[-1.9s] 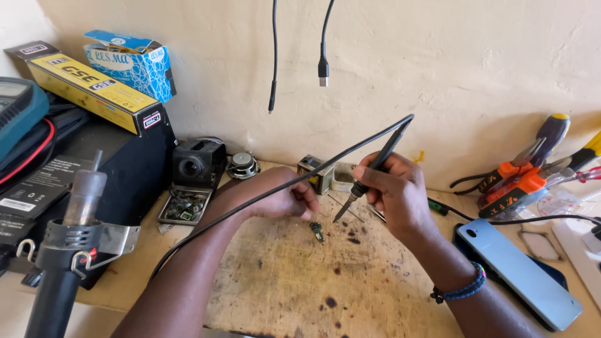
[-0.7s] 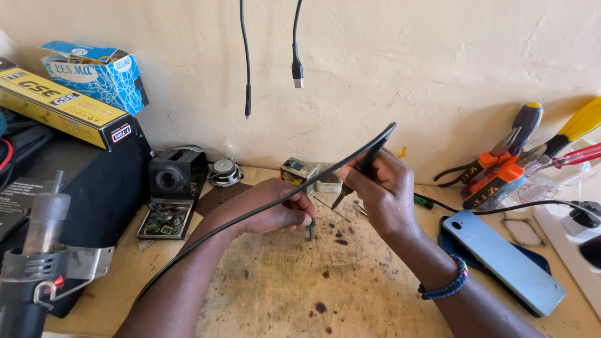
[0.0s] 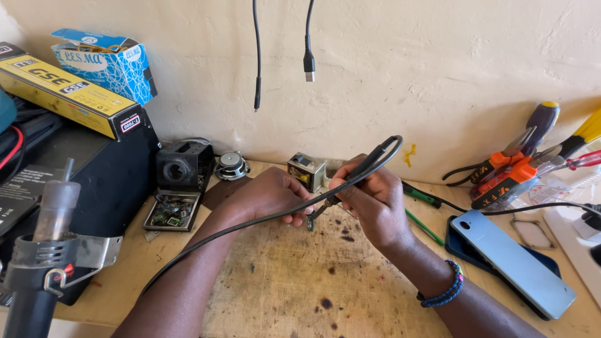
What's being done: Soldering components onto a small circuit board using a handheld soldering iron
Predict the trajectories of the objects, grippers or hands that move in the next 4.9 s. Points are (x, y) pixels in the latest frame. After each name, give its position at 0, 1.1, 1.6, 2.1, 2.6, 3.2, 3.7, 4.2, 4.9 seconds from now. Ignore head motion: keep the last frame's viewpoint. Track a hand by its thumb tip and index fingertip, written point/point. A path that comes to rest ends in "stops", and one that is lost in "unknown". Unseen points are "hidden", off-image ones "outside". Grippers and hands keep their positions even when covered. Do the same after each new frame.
black soldering iron: (351, 176) (345, 184) (344, 186) (344, 191) (342, 191) (342, 190) (349, 184) (345, 188) (367, 173)
right hand: (333, 183)/(335, 185) (324, 192)/(327, 190) (324, 197)/(325, 193) (324, 200)/(327, 194) (323, 201)/(328, 195) (323, 199)/(327, 195) (329, 190)/(332, 187) (326, 195)/(330, 189) (347, 174)/(350, 172)

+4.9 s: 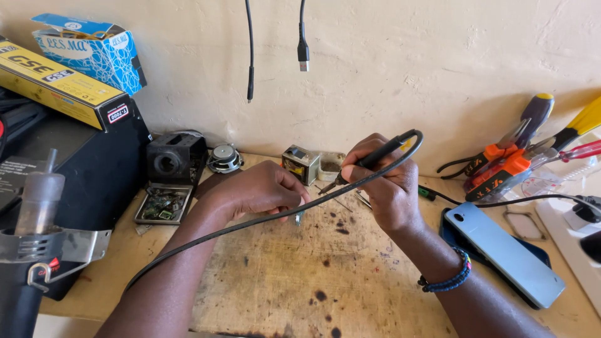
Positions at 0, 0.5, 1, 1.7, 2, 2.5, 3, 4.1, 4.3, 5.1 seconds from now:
black soldering iron: (362, 165) (362, 166) (352, 173) (343, 177) (342, 178) (342, 178) (343, 176) (344, 177) (348, 177) (407, 145)
left hand: (301, 201)/(308, 200) (304, 202)/(307, 205) (298, 208)/(303, 205) (300, 208)/(302, 205) (300, 209)/(303, 208) (300, 209)/(302, 206) (297, 192)/(303, 192) (314, 159)/(313, 159) (324, 176)/(317, 174) (341, 200)/(334, 204)
right hand: (342, 166)/(345, 164) (341, 169)/(345, 165) (335, 177)/(337, 173) (326, 185)/(327, 181) (324, 186)/(325, 182) (323, 185)/(323, 181) (326, 185)/(326, 181) (323, 190)/(324, 183) (327, 187)/(328, 182) (385, 145)/(386, 142)

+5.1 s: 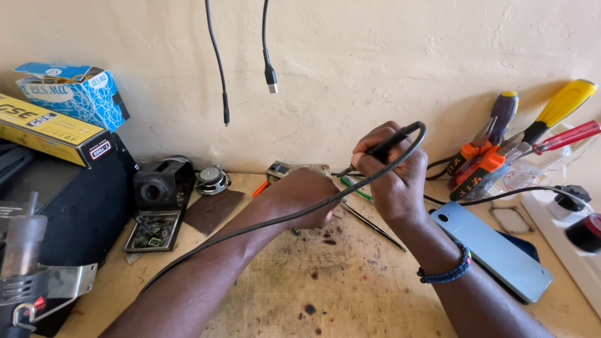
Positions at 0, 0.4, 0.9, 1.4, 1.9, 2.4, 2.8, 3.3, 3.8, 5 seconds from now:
black soldering iron: (374, 154) (359, 164) (327, 186) (324, 190) (320, 191) (319, 191) (320, 191) (323, 188) stops
thin solder wire: hidden (301, 191) (275, 207) (280, 208) (283, 212) (286, 214) stops
left hand: (323, 210)/(318, 215) (297, 189)/(291, 186) (269, 192)/(261, 190) (281, 187)/(281, 185) (286, 194)/(285, 189) (289, 195)/(288, 191) stops
right hand: (353, 156)/(354, 152) (339, 163)/(341, 163) (315, 190)/(312, 188) (312, 193)/(308, 189) (307, 196)/(305, 191) (306, 199)/(304, 194) (308, 202)/(302, 196) (314, 204)/(304, 197) stops

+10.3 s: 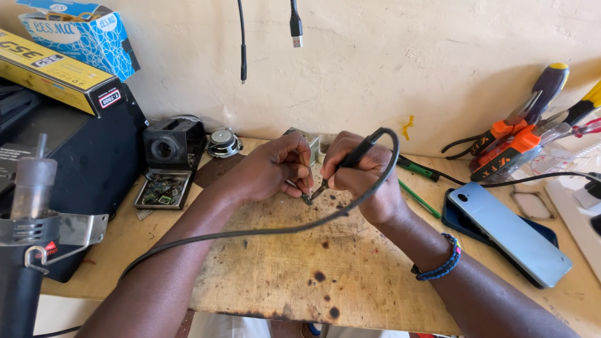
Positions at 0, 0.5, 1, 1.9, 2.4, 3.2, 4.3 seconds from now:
right hand: (328, 181)/(325, 176) (328, 181)/(327, 175) (329, 182)/(325, 177) (328, 184)/(325, 179) (334, 171)/(333, 167) (335, 165)/(332, 161) (327, 172)/(325, 166)

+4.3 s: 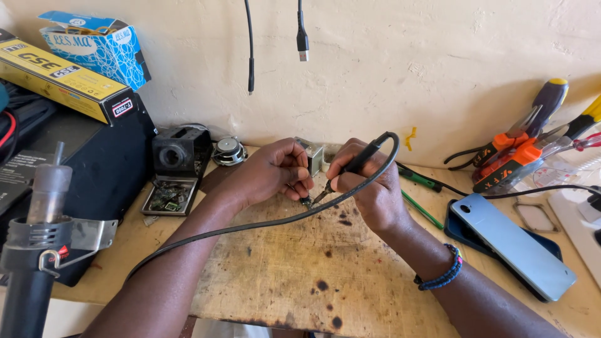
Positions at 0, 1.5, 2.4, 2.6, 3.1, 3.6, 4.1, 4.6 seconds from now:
black soldering iron: (347, 170) (347, 171) (368, 158) (368, 159) (353, 159) (350, 160) (355, 160) (355, 161)
small green circuit board: (307, 203) (309, 204) (315, 208) (314, 208) (321, 149) (321, 144) stops
thin solder wire: (307, 187) (306, 188) (321, 199) stops
left hand: (307, 173)/(308, 166) (308, 172)/(308, 166) (307, 199)/(310, 195) (306, 203)/(305, 195) (313, 156)/(311, 151) (313, 149)/(311, 149) (320, 158)/(315, 149) (319, 153)/(310, 141)
right hand: (332, 181)/(330, 175) (332, 184)/(330, 177) (352, 164)/(349, 162) (352, 163)/(349, 161) (343, 149)/(340, 146) (330, 152)/(336, 150) (334, 146)/(339, 148) (334, 146)/(339, 149)

